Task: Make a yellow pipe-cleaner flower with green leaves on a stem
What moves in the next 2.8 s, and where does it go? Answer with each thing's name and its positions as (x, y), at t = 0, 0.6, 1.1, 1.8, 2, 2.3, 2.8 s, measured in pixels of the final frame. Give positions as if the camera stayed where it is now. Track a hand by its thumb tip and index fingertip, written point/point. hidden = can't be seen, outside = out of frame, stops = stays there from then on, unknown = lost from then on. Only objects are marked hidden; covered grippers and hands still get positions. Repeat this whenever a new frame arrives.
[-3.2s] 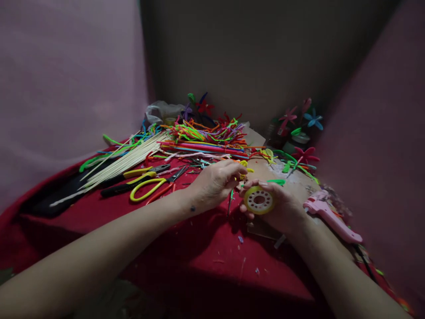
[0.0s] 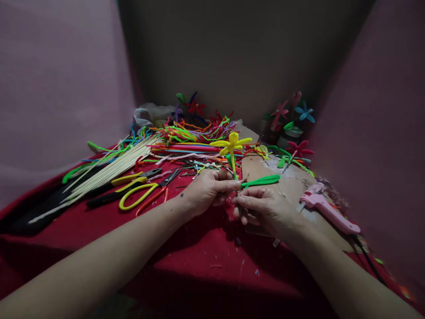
yellow pipe-cleaner flower with green leaf and stem: (232, 154) (233, 153) (236, 154) (242, 157) (244, 158) (240, 162) (236, 169)
left hand: (243, 183)/(234, 189) (242, 192)/(243, 192) (246, 193)/(242, 200) (249, 196)/(244, 198) (243, 181)/(238, 171) (240, 177)/(231, 170) (244, 188)/(241, 190)
right hand: (237, 198)/(238, 208) (241, 199)/(239, 201) (237, 204)/(236, 204) (232, 204)/(236, 202) (232, 205)/(240, 203) (229, 216)/(232, 208) (229, 205)/(231, 210)

